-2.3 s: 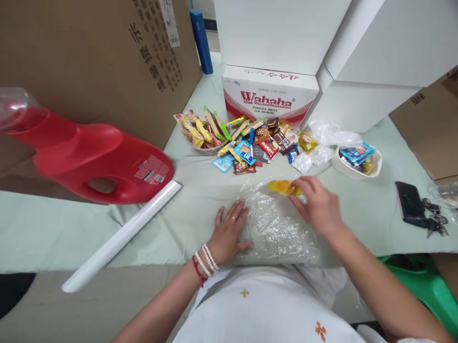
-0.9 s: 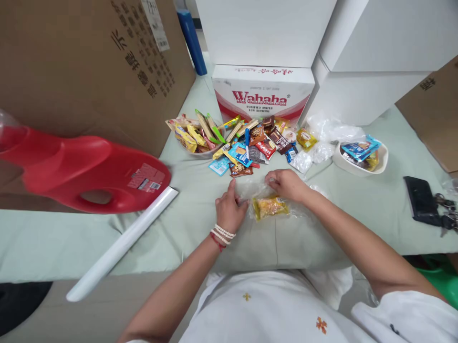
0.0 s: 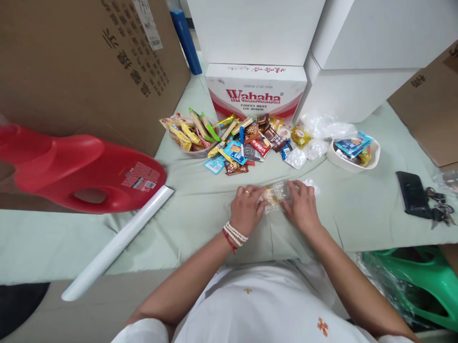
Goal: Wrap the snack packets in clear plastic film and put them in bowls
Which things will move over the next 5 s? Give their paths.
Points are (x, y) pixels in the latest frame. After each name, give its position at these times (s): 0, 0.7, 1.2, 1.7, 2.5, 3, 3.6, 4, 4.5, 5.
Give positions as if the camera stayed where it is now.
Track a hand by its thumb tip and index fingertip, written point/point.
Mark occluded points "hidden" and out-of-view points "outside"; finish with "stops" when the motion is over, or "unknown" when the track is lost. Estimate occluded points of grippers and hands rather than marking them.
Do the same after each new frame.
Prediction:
yellow snack packet: (272, 197) (292, 192) (356, 147) (357, 154) stops
clear plastic film sheet: (273, 197) (293, 192) (356, 147) (357, 154) stops
clear plastic film sheet: (310, 186) (310, 186) (310, 186) (309, 178) (267, 204) (262, 206) (270, 214) (272, 218) (266, 212) (260, 231)
left hand: (261, 202)/(263, 191) (277, 219)/(278, 197) (246, 217)/(242, 205) (246, 210)/(247, 208) (269, 206)/(263, 206) (242, 187)/(236, 191) (269, 200)/(263, 204) (270, 208)/(265, 212) (255, 207)/(251, 211) (272, 200)/(265, 206)
right hand: (284, 199)/(282, 187) (300, 193)/(299, 183) (360, 147)/(372, 141) (320, 188)/(316, 190) (282, 197)/(284, 206) (284, 202)/(287, 210) (276, 216)/(278, 225) (277, 197)/(276, 202) (282, 194)/(285, 199) (271, 219)/(260, 217)

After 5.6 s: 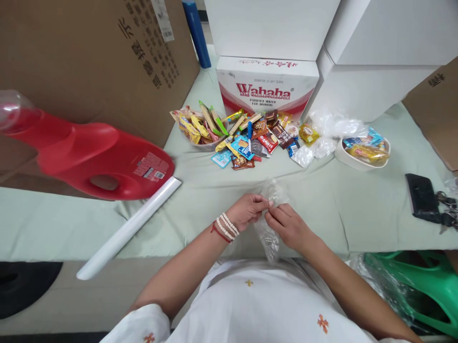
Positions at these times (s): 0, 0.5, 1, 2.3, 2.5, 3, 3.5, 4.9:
clear plastic film sheet: (270, 219) (265, 218) (260, 213) (265, 198) (269, 197) (271, 193) (263, 194) (272, 216)
left hand: (279, 203)/(267, 208) (269, 194)/(263, 198) (267, 186)/(262, 190) (254, 192)/(249, 200) (240, 193)/(235, 198) (248, 191)/(241, 197) (241, 195)/(233, 195) (243, 236)/(252, 216)
right hand: (272, 220)/(263, 220) (285, 195)/(278, 200) (267, 189)/(265, 193) (282, 189)/(287, 184) (304, 182)/(304, 175) (288, 191)/(296, 184) (282, 208)/(278, 195) (290, 158)/(282, 145)

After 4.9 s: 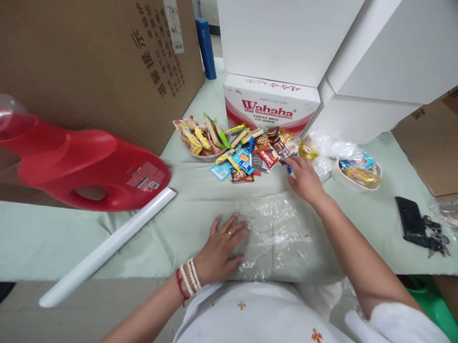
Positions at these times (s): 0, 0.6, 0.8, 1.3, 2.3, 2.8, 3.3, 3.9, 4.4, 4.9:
clear plastic film sheet: (276, 233) (276, 233) (276, 233) (273, 225) (263, 210) (261, 212) (256, 214) (268, 214) (274, 210) (409, 163)
red and white snack packet: (269, 157) (280, 217) (271, 224) (266, 221) (266, 221) (266, 221) (254, 216) (265, 212) (271, 208) (409, 163)
left hand: (239, 256)/(250, 234) (239, 250)/(248, 227) (227, 251)/(242, 231) (241, 240)/(241, 239) (231, 212)/(231, 200) (238, 210)/(237, 208) (231, 207)/(234, 202) (259, 216)/(254, 193) (272, 228)/(274, 214) (236, 234)/(240, 225)
right hand: (290, 175)/(283, 162) (285, 207)/(280, 204) (285, 221)/(282, 211) (304, 246)/(294, 244) (285, 197)/(278, 188) (265, 190)/(262, 192) (265, 227)/(250, 221) (283, 218)/(285, 211) (271, 223)/(271, 207) (405, 160)/(401, 153)

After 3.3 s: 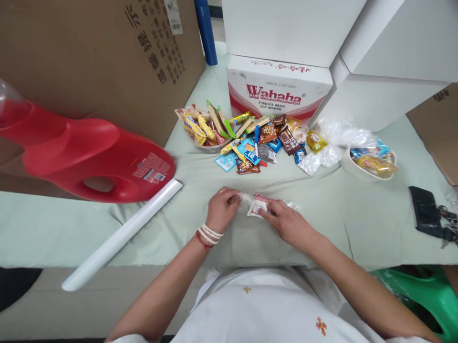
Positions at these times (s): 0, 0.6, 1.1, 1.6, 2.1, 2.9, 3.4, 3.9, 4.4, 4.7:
clear plastic film sheet: (263, 205) (275, 204) (282, 200) (430, 150) (379, 154) (401, 152) (407, 151) stops
red and white snack packet: (260, 207) (271, 203) (278, 199) (429, 150) (378, 153) (403, 150) (407, 151) stops
clear plastic film sheet: hidden hidden hidden hidden hidden hidden (306, 197) (287, 204) (292, 212) (296, 198)
small white bowl: (369, 164) (369, 164) (369, 164) (369, 164) (364, 163) (387, 158) (391, 160) stops
left hand: (238, 198)/(241, 193) (266, 206)/(261, 183) (280, 218)/(282, 205) (244, 225)/(247, 216) (242, 227)/(246, 222) (244, 226)/(249, 225) (281, 208)/(282, 211) (288, 207)/(282, 208) (279, 199)/(273, 200) (283, 203)/(278, 205)
right hand: (273, 217)/(257, 212) (291, 208)/(292, 202) (280, 213)/(279, 198) (425, 147)/(421, 139) (378, 161)/(377, 156) (393, 162)/(398, 160) (312, 199)/(302, 192) (289, 205)/(289, 206) (307, 200)/(308, 204) (324, 196)/(320, 199)

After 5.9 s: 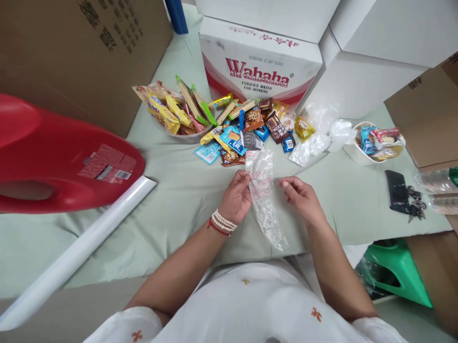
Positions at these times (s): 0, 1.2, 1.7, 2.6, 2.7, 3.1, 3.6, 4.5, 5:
clear plastic film sheet: (265, 198) (269, 208) (261, 198) (280, 210) (288, 206) (274, 206) (273, 198) (264, 212) (264, 212)
brown cookie packet: (254, 118) (254, 118) (254, 118) (254, 118) (254, 118) (254, 118) (254, 118) (279, 137) (286, 141)
left hand: (252, 175)/(248, 177) (258, 187)/(253, 181) (256, 184)/(245, 171) (270, 173)/(269, 178) (258, 171)/(253, 176) (222, 176)/(214, 174) (243, 202)/(248, 187) (245, 203)/(249, 190) (245, 213)/(255, 205)
right hand: (283, 182)/(280, 184) (266, 188)/(267, 192) (282, 181)/(282, 187) (299, 188)/(299, 190) (309, 187)/(309, 189) (306, 179)/(308, 183) (313, 163)/(312, 165) (279, 138)/(279, 127) (286, 143)/(286, 131)

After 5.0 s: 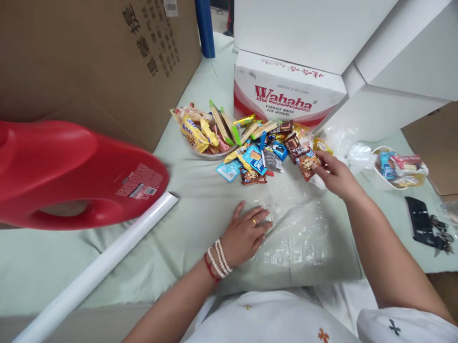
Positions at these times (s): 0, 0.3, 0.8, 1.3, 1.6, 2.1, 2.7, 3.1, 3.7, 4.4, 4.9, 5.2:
brown cookie packet: (308, 164) (277, 175) (263, 164) (258, 172) (253, 176) (250, 184) (250, 200) (320, 176) (315, 210) (284, 223) stops
brown cookie packet: (252, 176) (252, 176) (252, 176) (249, 181) (249, 186) (249, 190) (248, 203) (315, 180) (309, 211) (280, 228) (277, 229) (278, 225)
left hand: (264, 235)/(274, 227) (265, 245)/(276, 240) (267, 244)/(278, 239) (267, 243)/(278, 238) (268, 242)/(278, 238) (268, 241)/(278, 237) (260, 236)/(265, 233) (254, 231)/(265, 214) (257, 229)/(262, 213) (255, 232)/(258, 212) (254, 238)/(258, 213) (248, 240)/(256, 219)
right hand: (309, 167)/(308, 154) (281, 171)/(272, 164) (258, 171)/(249, 165) (254, 173)/(249, 166) (251, 184)/(250, 170) (249, 187)/(253, 182) (253, 210)/(251, 198) (308, 185)/(317, 163) (310, 218)/(310, 200) (283, 224)/(278, 205) (285, 232)/(282, 215) (285, 233)/(281, 219)

